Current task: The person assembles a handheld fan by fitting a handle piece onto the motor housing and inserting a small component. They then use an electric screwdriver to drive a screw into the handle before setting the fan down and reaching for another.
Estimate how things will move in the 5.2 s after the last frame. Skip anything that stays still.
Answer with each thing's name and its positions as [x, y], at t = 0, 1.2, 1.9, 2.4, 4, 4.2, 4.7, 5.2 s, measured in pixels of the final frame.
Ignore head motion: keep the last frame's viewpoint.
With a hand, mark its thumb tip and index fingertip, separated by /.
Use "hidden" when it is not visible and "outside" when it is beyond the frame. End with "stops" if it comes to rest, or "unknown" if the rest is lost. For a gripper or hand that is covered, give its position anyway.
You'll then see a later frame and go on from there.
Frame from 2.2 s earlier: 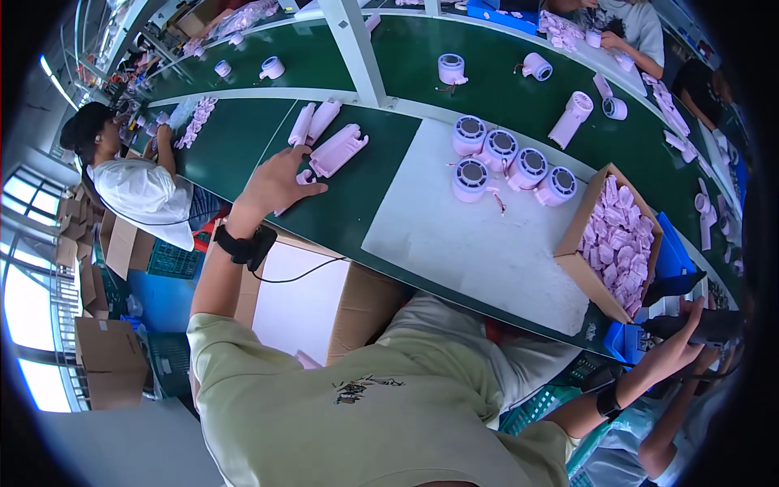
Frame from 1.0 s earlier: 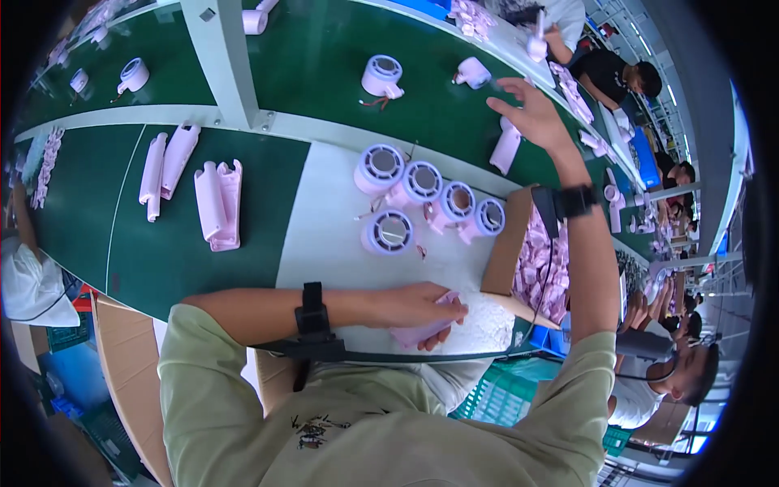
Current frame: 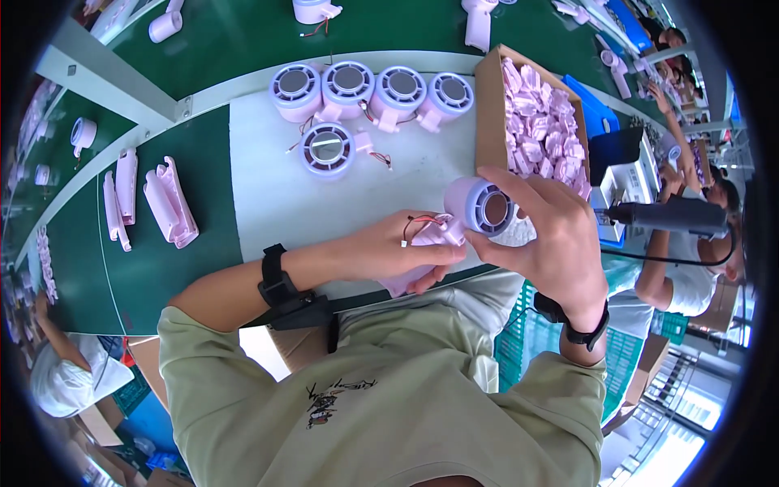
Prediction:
pink fan handle shell: [416, 258] [441, 241] [426, 240] [423, 245] [503, 266] [493, 262] [480, 260] [459, 274]
round lilac fan motor housing: [480, 206] [447, 162] [439, 164] [436, 163] [513, 183] [510, 182] [499, 182] [478, 191]
small pink plastic clip: hidden hidden hidden [427, 205] [511, 225] [504, 225] [490, 223] [469, 233]
black electric screwdriver: [669, 217] [669, 217] [669, 217] [669, 217] [688, 203] [694, 237] [692, 240] [641, 279]
left hand: [464, 246]/[459, 262] [439, 217]/[460, 206] [435, 222]/[458, 206] [433, 223]/[452, 210] [512, 203]/[515, 225] [508, 208]/[512, 230] [492, 202]/[503, 227] [467, 212]/[486, 234]
right hand: [489, 230]/[495, 168] [476, 252]/[467, 234] [556, 144]/[551, 125] [449, 213]/[443, 194] [672, 193]/[676, 191] [687, 217]/[687, 214] [679, 212]/[681, 211] [613, 244]/[647, 226]

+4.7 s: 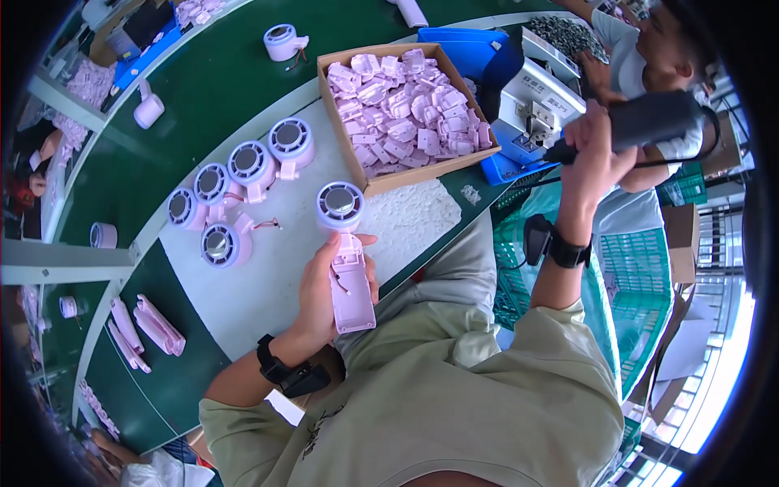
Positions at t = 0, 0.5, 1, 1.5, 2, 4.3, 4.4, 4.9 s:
pink fan handle shell: [352, 289] [345, 306] [344, 308] [341, 308] [354, 293] hidden [359, 288] [354, 299]
round lilac fan motor housing: [340, 207] [321, 228] [320, 230] [317, 231] [334, 214] hidden [342, 211] [335, 223]
small pink plastic clip: [348, 250] [336, 267] [334, 269] [332, 269] [349, 255] hidden [355, 252] [347, 262]
black electric screwdriver: [633, 125] [344, 349] [323, 333] [320, 339] [672, 139] [612, 100] [613, 95] [569, 224]
left hand: [332, 235]/[373, 242] [317, 254]/[357, 257] [317, 256]/[355, 262] [316, 256]/[354, 262] [335, 244]/[371, 250] unknown
right hand: [594, 100]/[597, 96] [370, 266]/[403, 219] [348, 256]/[350, 220] [366, 259]/[373, 234] [660, 93]/[667, 85] [581, 77]/[591, 72] [578, 73]/[588, 65] [567, 164]/[560, 153]

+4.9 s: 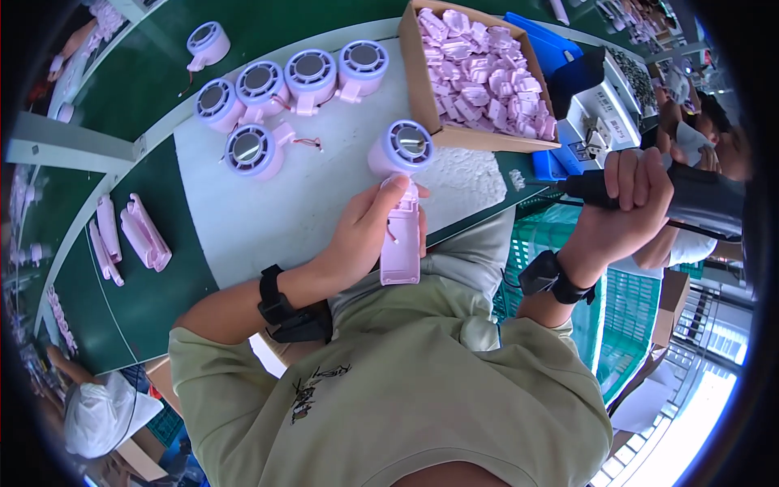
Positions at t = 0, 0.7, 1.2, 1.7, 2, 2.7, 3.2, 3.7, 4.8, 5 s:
pink fan handle shell: [400, 240] [390, 246] [388, 242] [388, 241] [388, 240] [388, 241] [380, 235] [415, 278] hidden hidden
round lilac fan motor housing: [403, 150] [388, 157] [388, 154] [388, 153] [387, 152] [387, 152] [384, 147] [426, 177] outside outside
small pink plastic clip: [404, 196] [394, 200] [391, 197] [392, 196] [392, 194] [392, 195] [384, 187] [420, 225] hidden hidden
black electric screwdriver: [663, 195] [584, 191] [578, 189] [570, 182] [570, 184] [566, 185] [548, 183] [654, 208] [661, 128] [661, 128]
round lilac fan motor housing: [208, 44] [208, 44] [208, 44] [208, 44] [208, 44] [208, 44] [208, 44] [208, 44] [208, 44] outside
right hand: [649, 157]/[645, 146] [489, 160]/[524, 111] [497, 152]/[530, 102] [509, 160]/[505, 100] [513, 165]/[509, 110] [493, 158]/[504, 110] [454, 150]/[466, 130] [669, 214]/[669, 171] [632, 212]/[626, 206] [607, 246]/[603, 241]

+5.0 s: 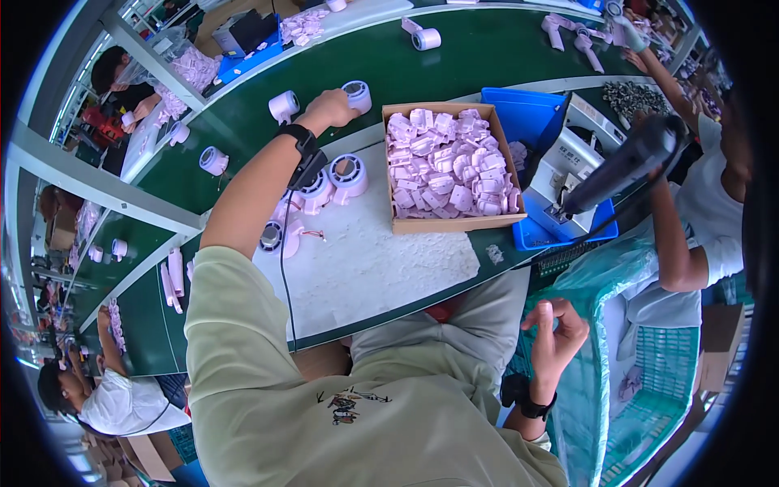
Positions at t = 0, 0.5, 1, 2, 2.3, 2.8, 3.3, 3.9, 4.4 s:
round lilac fan motor housing: [355, 97] [434, 190] [438, 255] [446, 244] [450, 260] [422, 234] [401, 223] [404, 222] [410, 223]
pink fan handle shell: [199, 280] [199, 280] [199, 280] [268, 307] [361, 331] [342, 300] [358, 291] [363, 295] [360, 300]
small pink plastic clip: hidden hidden hidden hidden hidden hidden hidden [361, 230] [336, 262]
left hand: [364, 110]/[337, 110] [387, 272]/[371, 247] [325, 357]/[331, 352] [236, 309]/[266, 289] [360, 327]/[380, 324] [302, 267]/[351, 273] [328, 270]/[357, 256] [333, 288]/[353, 264] [330, 288]/[353, 274]
right hand: [536, 315]/[533, 309] [460, 302]/[458, 264] [378, 314]/[365, 279] [384, 289]/[375, 247] [370, 289]/[363, 249] [411, 189]/[400, 177] [415, 193]/[409, 183] [365, 237]/[369, 221] [342, 269]/[345, 256]

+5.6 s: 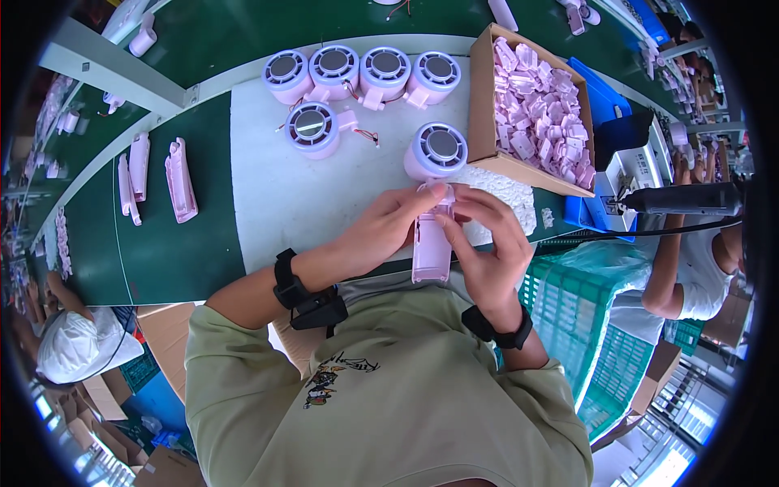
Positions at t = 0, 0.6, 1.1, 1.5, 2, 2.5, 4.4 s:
black electric screwdriver: [682, 198] [682, 198] [689, 200] [700, 236] [688, 263] [628, 257] [633, 284]
round lilac fan motor housing: [436, 152] [447, 141] [487, 139] [504, 142] [485, 148] [463, 181] [477, 188]
pink fan handle shell: [432, 239] [449, 228] [462, 234] [463, 226] [460, 235] [463, 264] [471, 278]
small pink plastic clip: [437, 197] [449, 189] [467, 189] [471, 187] [465, 195] [465, 224] [477, 232]
left hand: [436, 189]/[458, 201] [453, 180]/[474, 176] [471, 175]/[487, 190] [476, 167]/[483, 196] [465, 174]/[477, 198] [458, 208]/[478, 226] [474, 222]/[485, 233]
right hand: [445, 223]/[446, 205] [460, 221]/[451, 216] [691, 188]/[694, 188] [704, 198]/[706, 196] [696, 231]/[696, 221] [644, 235]/[620, 270] [632, 257]/[655, 243]

